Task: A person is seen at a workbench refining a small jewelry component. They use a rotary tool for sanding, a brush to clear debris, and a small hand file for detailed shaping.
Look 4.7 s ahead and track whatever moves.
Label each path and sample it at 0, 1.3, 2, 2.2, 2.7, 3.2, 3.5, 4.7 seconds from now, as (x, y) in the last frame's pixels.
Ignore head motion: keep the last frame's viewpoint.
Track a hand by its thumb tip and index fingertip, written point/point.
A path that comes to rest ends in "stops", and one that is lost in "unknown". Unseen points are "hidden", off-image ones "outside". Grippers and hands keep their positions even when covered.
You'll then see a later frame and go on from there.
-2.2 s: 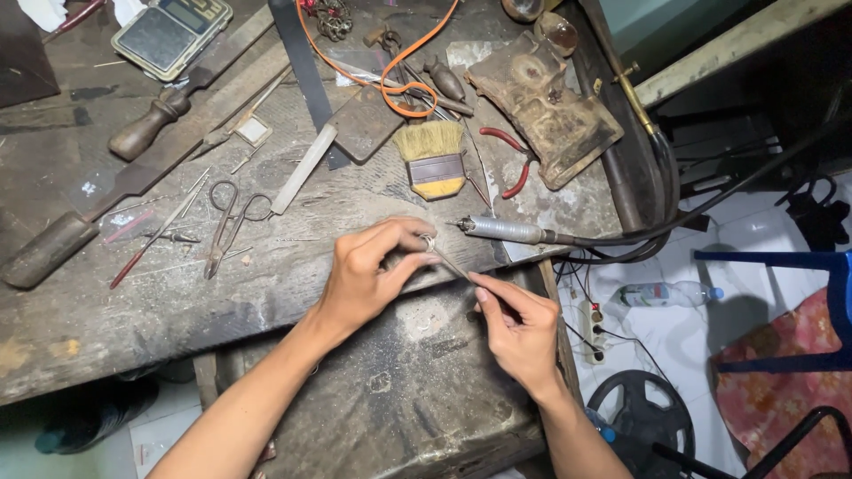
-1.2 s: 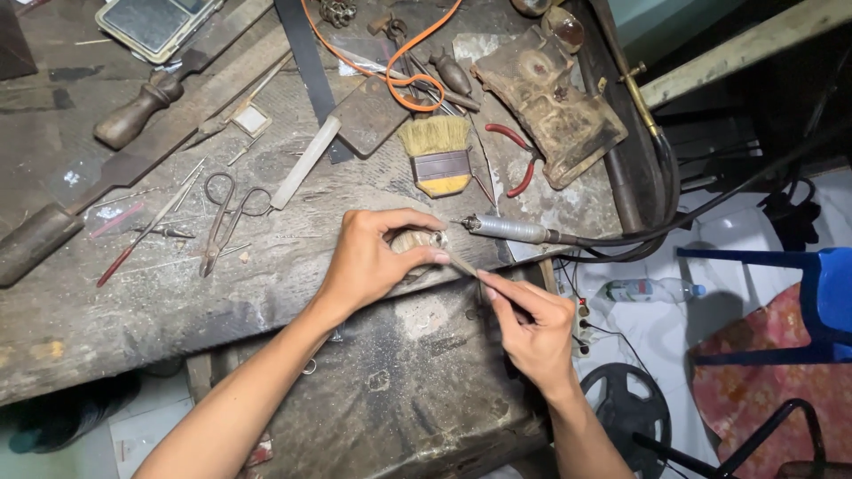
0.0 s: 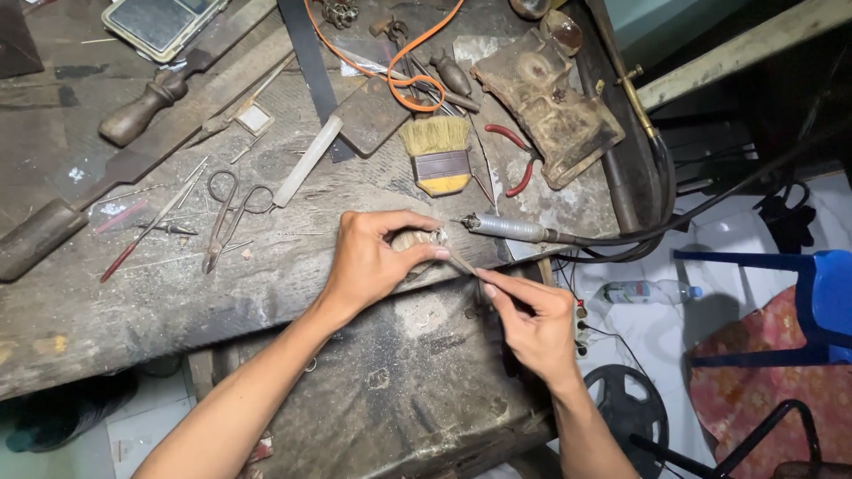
small silver ring: (441, 237) (440, 234) (442, 237) (441, 234) (374, 203) (366, 345) (381, 361) (391, 361)
small metal hand file: (471, 270) (473, 270) (485, 271) (504, 263) (516, 191) (524, 159) stops
yellow-handled brush: (438, 156) (438, 156) (438, 156) (438, 156) (438, 156) (438, 156) (440, 133) (418, 200)
left hand: (446, 254)/(441, 228) (446, 249)/(443, 221) (448, 251)/(442, 226) (445, 251)/(445, 226) (378, 210)/(382, 192) (377, 365)/(372, 350) (386, 376)/(389, 364) (393, 374)/(397, 364)
right hand: (488, 285)/(476, 279) (490, 277)/(478, 271) (493, 275)/(479, 271) (506, 271)/(495, 265) (506, 197)/(495, 185) (496, 232)/(503, 209) (488, 194)/(485, 184) (442, 203)/(409, 207)

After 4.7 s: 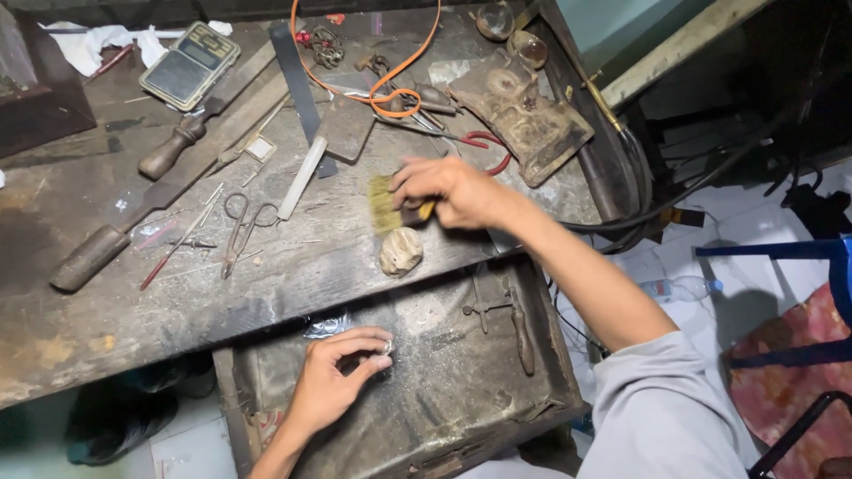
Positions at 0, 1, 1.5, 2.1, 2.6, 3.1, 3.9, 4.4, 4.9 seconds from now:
small silver ring: (386, 347) (380, 348) (370, 334) (367, 332) hidden hidden (350, 269) stops
yellow-handled brush: (402, 204) (473, 249) (415, 191) (357, 270) (382, 321) (423, 336) (497, 140) stops
short metal rotary bit: hidden (437, 163) (437, 163) (437, 163) (437, 163) (437, 163) (437, 163) (430, 170) (422, 176)
left hand: (389, 358)/(392, 350) (387, 364)/(380, 340) (373, 345)/(376, 321) (360, 340)/(366, 323) (365, 345)/(362, 334) (383, 332)/(400, 325) (353, 281)/(350, 265) (393, 346)/(392, 321) (374, 339)/(371, 315)
right hand: (421, 203)/(391, 208) (496, 255)/(495, 257) (422, 205)/(419, 168) (403, 292)/(337, 240) (423, 336)/(393, 310) (432, 341)/(437, 324) (503, 151)/(523, 119) (436, 176)/(432, 156) (432, 175)/(416, 159)

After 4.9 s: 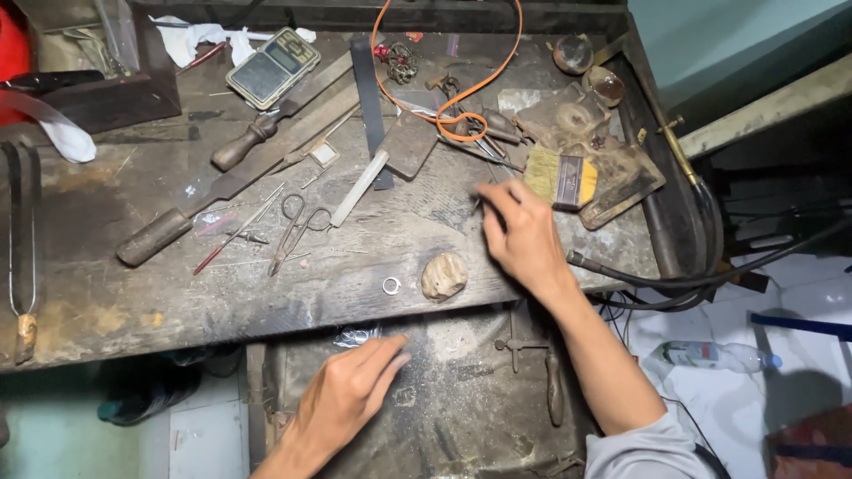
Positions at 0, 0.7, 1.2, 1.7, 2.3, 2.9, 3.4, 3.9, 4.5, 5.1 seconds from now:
small clear zip bag: (414, 102) (414, 102) (414, 102) (424, 107) (448, 149) (473, 217) (473, 222) stops
short metal rotary bit: (478, 204) (463, 237) stops
left hand: (405, 364)/(406, 338) (351, 264)/(350, 250) (309, 145)/(305, 122) (424, 109)/(415, 75) (440, 151)/(431, 109) (453, 227)/(467, 177) (460, 232)/(471, 194) (460, 232)/(471, 199) (462, 228)/(476, 199) (465, 227)/(479, 203)
right hand: (489, 205)/(475, 186) (481, 249)/(478, 246) (483, 258)/(489, 260) (481, 262)/(483, 260) (501, 246)/(509, 228) (495, 227)/(504, 212) (489, 238)/(499, 216) (484, 242)/(489, 230) stops

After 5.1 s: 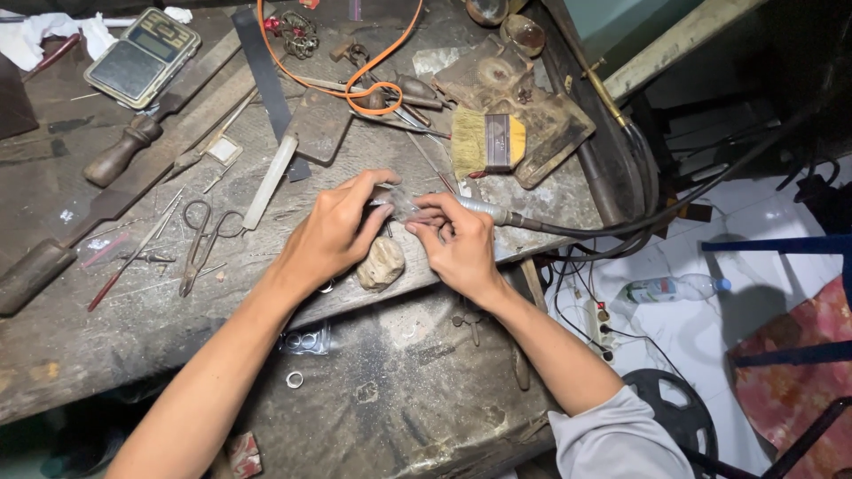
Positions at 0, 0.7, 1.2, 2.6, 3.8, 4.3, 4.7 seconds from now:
small silver ring: (326, 287) (326, 287) (326, 287) (326, 287) (326, 287) (326, 287) (345, 255)
small clear zip bag: (399, 205) (401, 208) (398, 207) (327, 198) (318, 200) stops
thin metal needle tool: hidden hidden hidden (416, 147) (339, 134) (385, 187) (420, 228)
left hand: (388, 207)/(397, 179) (386, 212)/(397, 196) (387, 208)/(396, 189) (344, 228)/(345, 222) (303, 180)/(310, 150) (319, 274)/(330, 244) (352, 258)/(348, 255)
right hand: (410, 224)/(412, 207) (417, 220)/(412, 209) (416, 217)/(411, 208) (431, 178)/(428, 166) (368, 166)/(349, 157) (447, 229)/(426, 217) (439, 239)/(423, 230)

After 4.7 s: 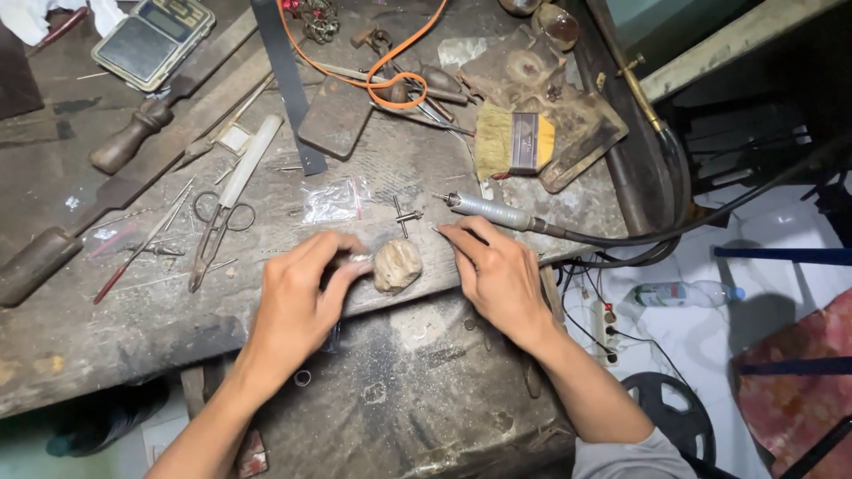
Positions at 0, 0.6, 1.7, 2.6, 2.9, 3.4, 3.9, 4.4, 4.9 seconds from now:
small silver ring: (359, 259) (405, 237) stops
thin metal needle tool: (438, 232) (438, 230) (439, 225) (438, 226) (439, 226) (439, 226) (441, 225) (423, 243) (417, 242)
left hand: (367, 263)/(363, 259) (405, 249)/(406, 237) (400, 250)/(413, 234) (406, 245)/(416, 230) (404, 245)/(413, 235) (401, 244)/(417, 233) stops
right hand: (458, 245)/(440, 234) (457, 246)/(440, 234) (455, 238)/(441, 227) (457, 241)/(443, 230) (456, 240)/(440, 229) (455, 240)/(443, 230) (459, 239)/(444, 229) (444, 263)/(426, 249) (441, 262)/(421, 249)

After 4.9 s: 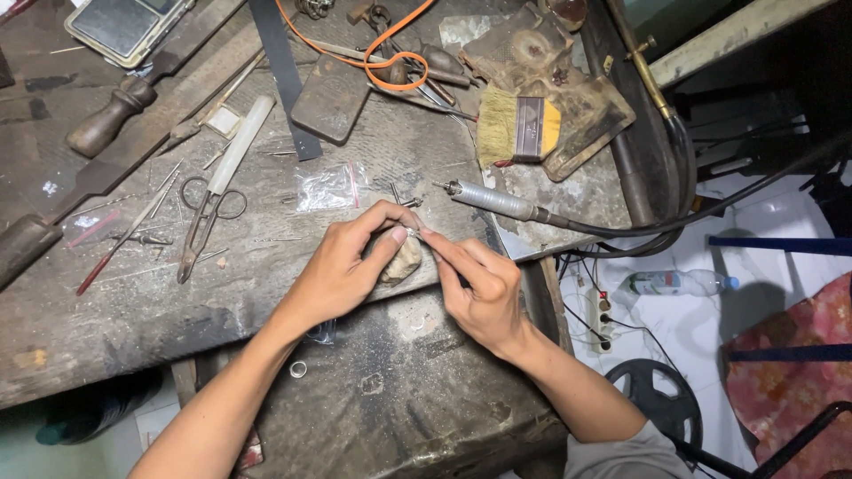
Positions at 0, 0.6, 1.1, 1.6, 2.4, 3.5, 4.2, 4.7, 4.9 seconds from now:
thin metal needle tool: (418, 233) (417, 234) (417, 234) (417, 235) (417, 234) (417, 234) (417, 234) (418, 232) (436, 225)
right hand: (442, 253)/(422, 240) (441, 249)/(420, 238) (441, 250)/(421, 237) (440, 252)/(419, 240) (440, 256)/(418, 242) (442, 258)/(417, 243) (442, 258)/(420, 244) (443, 256)/(420, 238) (459, 245)/(440, 226)

